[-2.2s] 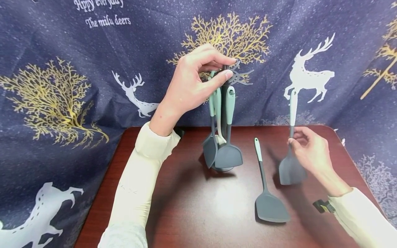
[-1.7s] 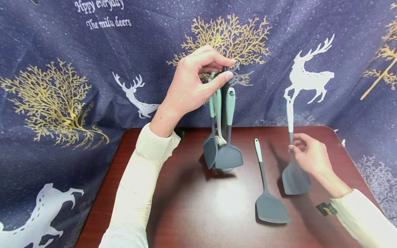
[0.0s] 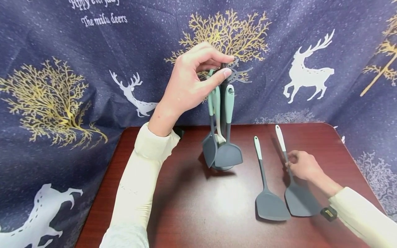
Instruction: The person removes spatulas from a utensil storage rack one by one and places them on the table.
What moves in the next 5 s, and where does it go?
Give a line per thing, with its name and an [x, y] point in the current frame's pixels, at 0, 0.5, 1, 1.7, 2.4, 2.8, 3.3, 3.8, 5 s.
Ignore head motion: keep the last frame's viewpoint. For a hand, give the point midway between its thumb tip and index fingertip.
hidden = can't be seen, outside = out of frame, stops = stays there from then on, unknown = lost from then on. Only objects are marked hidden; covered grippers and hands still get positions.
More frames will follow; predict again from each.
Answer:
right hand: [289, 160] [289, 162] [288, 166] [289, 168] [289, 169] [288, 169] [288, 157] [283, 150] [254, 142]

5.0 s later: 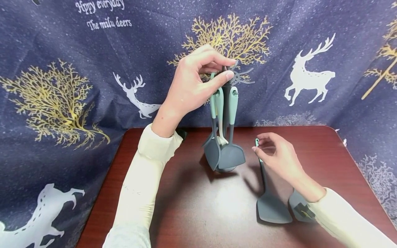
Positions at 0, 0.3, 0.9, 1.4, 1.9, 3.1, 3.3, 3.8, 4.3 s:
right hand: [255, 144] [250, 141] [241, 137] [234, 133] [230, 133] [231, 137] [232, 137] [233, 138] [234, 139]

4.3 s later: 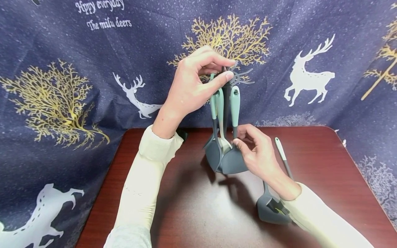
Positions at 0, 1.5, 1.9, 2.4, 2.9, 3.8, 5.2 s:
gray wide spatula with mint handle: [235, 135] [256, 139] [272, 137] [288, 136] [302, 135] [331, 135] [336, 149]
right hand: [234, 140] [253, 145] [269, 144] [284, 142] [300, 141] [331, 138] [337, 144]

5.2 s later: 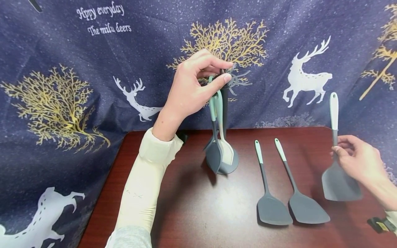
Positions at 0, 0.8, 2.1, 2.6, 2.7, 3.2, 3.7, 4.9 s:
gray wide spatula with mint handle: [335, 149] [327, 167] [324, 177] stops
right hand: [335, 144] [327, 159] [323, 169] unknown

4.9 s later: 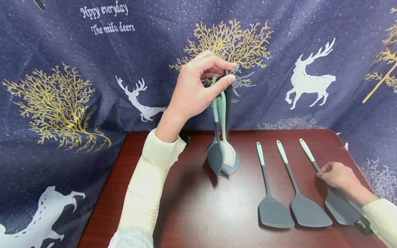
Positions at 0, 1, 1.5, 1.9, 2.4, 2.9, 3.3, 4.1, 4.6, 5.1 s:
gray wide spatula with mint handle: [324, 182] [327, 190] stops
right hand: [322, 175] [321, 164] [313, 150] [309, 145] [304, 136] [299, 129] [293, 124] [287, 113] [283, 102] [279, 93]

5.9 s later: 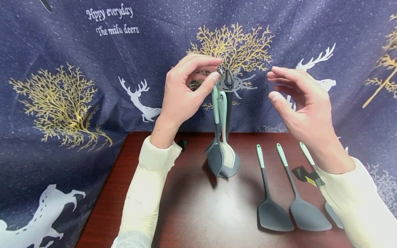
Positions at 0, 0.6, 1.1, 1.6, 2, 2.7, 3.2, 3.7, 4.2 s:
left hand: [217, 68] [204, 78] [200, 93] [205, 110] [213, 122] [219, 131] [221, 128] [222, 123] [221, 123]
right hand: [272, 81] [262, 75] [249, 72] [240, 71] [234, 69] [227, 72] stops

